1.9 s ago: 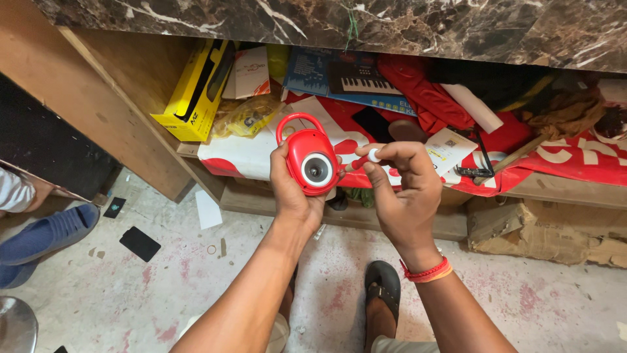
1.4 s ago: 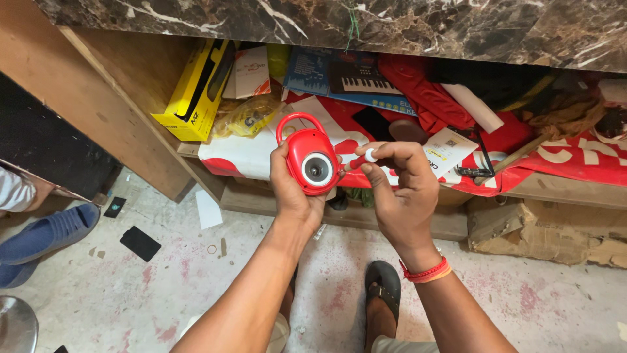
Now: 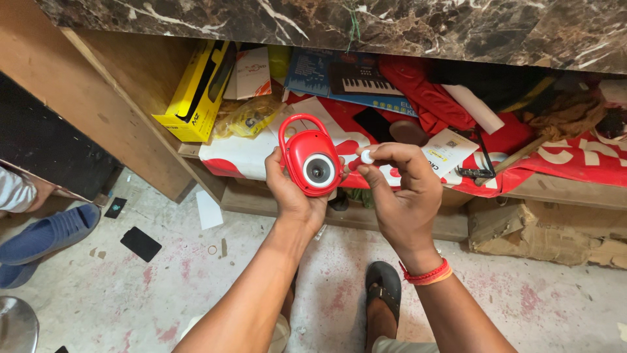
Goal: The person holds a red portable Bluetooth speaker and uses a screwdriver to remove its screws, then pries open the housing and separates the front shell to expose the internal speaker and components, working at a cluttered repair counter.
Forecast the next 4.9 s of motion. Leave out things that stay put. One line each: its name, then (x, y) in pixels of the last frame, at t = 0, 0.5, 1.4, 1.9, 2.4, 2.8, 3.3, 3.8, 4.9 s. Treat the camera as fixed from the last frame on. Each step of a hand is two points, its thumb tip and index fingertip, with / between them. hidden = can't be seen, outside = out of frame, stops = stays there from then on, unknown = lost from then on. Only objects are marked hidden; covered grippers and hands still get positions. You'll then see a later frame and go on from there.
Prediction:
red speaker front shell with white-ringed driver: (312, 160) (311, 160) (337, 169) (337, 169) (319, 163) (320, 161) (325, 163) (331, 165) (351, 162)
small red screwdriver with white cap: (357, 163) (365, 159) (386, 176) (390, 174) (387, 175) (386, 177) (379, 182) (383, 182) (377, 179)
left hand: (276, 148)/(311, 136) (275, 146)/(308, 133) (306, 151)/(345, 144) (303, 155)/(343, 143) (288, 153)/(334, 139) (286, 151)/(328, 139) (289, 153)/(321, 141) (295, 154)/(328, 144) (325, 160)/(355, 145)
right hand: (363, 167)/(375, 156) (365, 161)/(382, 149) (359, 182)/(369, 180) (360, 183)/(365, 175) (368, 177)/(356, 176) (364, 177)/(355, 175) (349, 180)/(353, 182) (357, 182)/(359, 188) (342, 194)/(376, 151)

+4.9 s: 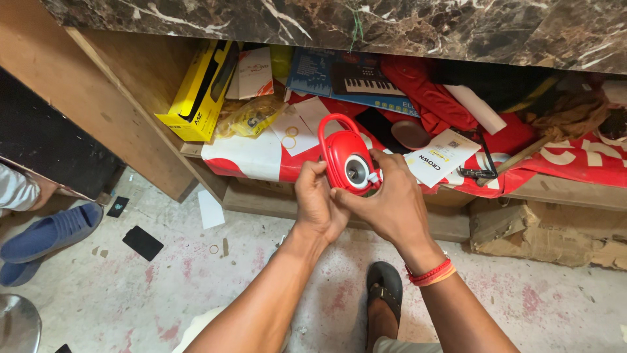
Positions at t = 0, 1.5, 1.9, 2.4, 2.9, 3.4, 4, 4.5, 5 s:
red speaker front shell with white-ringed driver: (349, 161) (349, 159) (347, 160) (348, 160) (349, 169) (349, 169) (348, 169) (357, 164) (361, 159)
small red screwdriver with white cap: (374, 178) (377, 172) (374, 172) (374, 173) (372, 181) (372, 180) (371, 182) (385, 178) (392, 176)
left hand: (322, 159)/(352, 144) (320, 159)/(351, 146) (318, 160)/(348, 146) (317, 161)/(348, 148) (316, 156)/(352, 143) (312, 153)/(340, 132) (312, 155)/(338, 137) (311, 156)/(346, 141) (309, 149)/(343, 133)
right hand: (339, 193)/(374, 151) (334, 192)/(376, 147) (332, 195)/(373, 149) (334, 194)/(374, 150) (333, 200)/(375, 152) (335, 198)/(369, 151) (336, 197)/(370, 151) (346, 191)/(376, 148) (350, 181)/(377, 151)

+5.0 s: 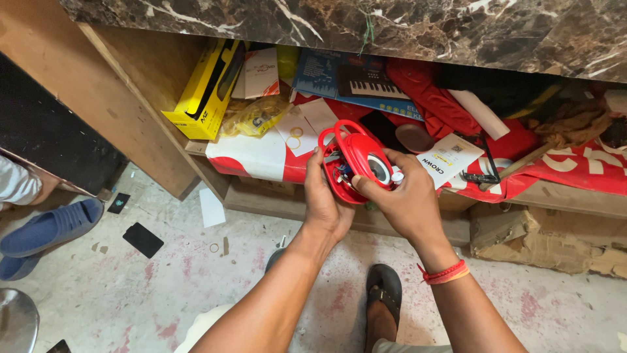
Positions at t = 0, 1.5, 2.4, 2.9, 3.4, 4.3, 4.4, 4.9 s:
red speaker front shell with white-ringed driver: (366, 160) (359, 165) (367, 160) (366, 160) (370, 155) (393, 149) (395, 150) (377, 157)
left hand: (315, 149)/(348, 134) (332, 147)/(352, 137) (317, 147)/(352, 135) (313, 147)/(347, 136) (317, 148)/(351, 144) (314, 144)/(347, 139) (316, 144)/(347, 140) (321, 146)/(354, 142)
right hand: (355, 181)/(382, 153) (341, 191)/(379, 154) (359, 175)/(368, 162) (356, 178)/(372, 161) (365, 171)/(371, 158) (397, 154)/(394, 164) (399, 153)/(396, 164) (364, 177)/(391, 147)

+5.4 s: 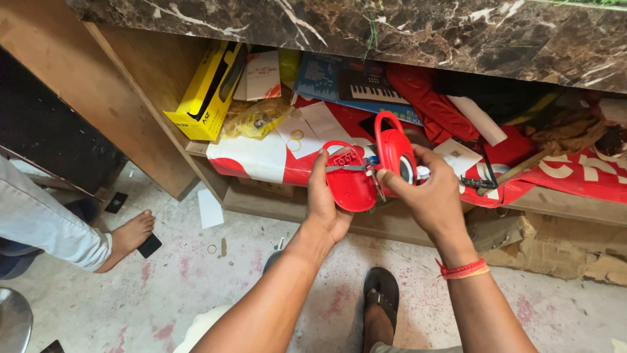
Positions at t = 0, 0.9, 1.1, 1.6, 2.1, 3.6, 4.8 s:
red speaker front shell with white-ringed driver: (396, 156) (416, 153) (416, 153) (416, 157) (416, 159) (335, 188) (345, 185)
red speaker back shell: (349, 181) (324, 177) (325, 174) (332, 163) (321, 149) stops
small red screwdriver with white cap: (422, 174) (441, 173) (441, 173) (442, 177) (443, 179) (415, 193) (360, 218)
left hand: (321, 151)/(351, 149) (303, 158)/(316, 154) (301, 158)/(314, 156) (311, 142)/(310, 146) (298, 143)/(286, 140) (286, 166)/(333, 151) (321, 158)/(344, 165)
right hand: (383, 173)/(411, 150) (401, 169)/(424, 153) (401, 170)/(424, 153) (403, 172)/(422, 158) (402, 174)/(423, 157) (401, 172)/(388, 164) (371, 184)/(351, 181)

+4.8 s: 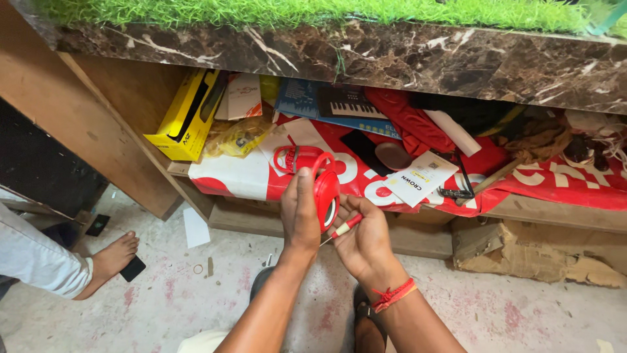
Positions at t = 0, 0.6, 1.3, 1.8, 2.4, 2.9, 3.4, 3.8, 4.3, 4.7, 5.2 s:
red speaker front shell with white-ringed driver: (325, 196) (352, 196) (361, 200) (357, 203) (354, 197) (351, 197) (330, 185) (308, 176) (291, 176) (284, 180) (292, 184)
small red screwdriver with white cap: (343, 228) hidden hidden hidden hidden hidden (339, 228) (340, 229) (345, 223) (353, 212) (371, 210)
left hand: (301, 170)/(325, 176) (372, 204)/(353, 178) (379, 233)/(352, 169) (369, 233)/(347, 171) (363, 228)/(341, 164) (361, 227)/(342, 166) (347, 201)/(323, 162) (297, 169)/(309, 157) (254, 162)/(297, 147) (240, 162)/(308, 153) (247, 164)/(313, 154)
right hand: (352, 194)/(333, 192) (357, 192)/(338, 188) (366, 186)/(343, 181) (359, 188)/(337, 184) (358, 187)/(333, 181) (356, 187)/(334, 181) (349, 192)/(330, 187) (350, 194)/(327, 192) (358, 194)/(348, 197) (372, 193)/(344, 185) (390, 189)/(366, 182)

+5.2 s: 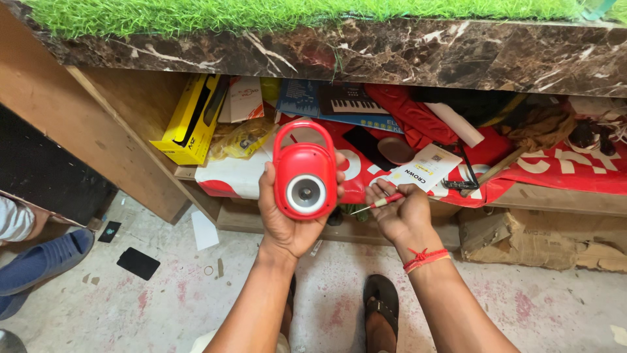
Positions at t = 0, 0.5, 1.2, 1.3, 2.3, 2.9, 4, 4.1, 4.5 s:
red speaker front shell with white-ringed driver: (306, 178) (284, 173) (283, 174) (284, 175) (289, 176) (286, 176) (287, 175) (286, 176) (296, 182)
small red screwdriver with white cap: (381, 202) (422, 189) (392, 166) (394, 169) (406, 176) (384, 168) (394, 162) (402, 162) (416, 136)
left hand: (263, 162)/(324, 149) (249, 164)/(286, 147) (247, 163)/(285, 148) (248, 163)/(285, 149) (254, 164)/(292, 150) (251, 163)/(289, 151) (251, 163)/(289, 150) (251, 163)/(289, 150) (261, 168)/(305, 155)
right hand: (398, 180)/(374, 174) (446, 168)/(424, 163) (409, 136)/(399, 137) (406, 136)/(394, 141) (383, 164)/(389, 160) (374, 164)/(378, 164) (381, 146)/(390, 146) (389, 144)/(395, 145) (442, 110)/(409, 111)

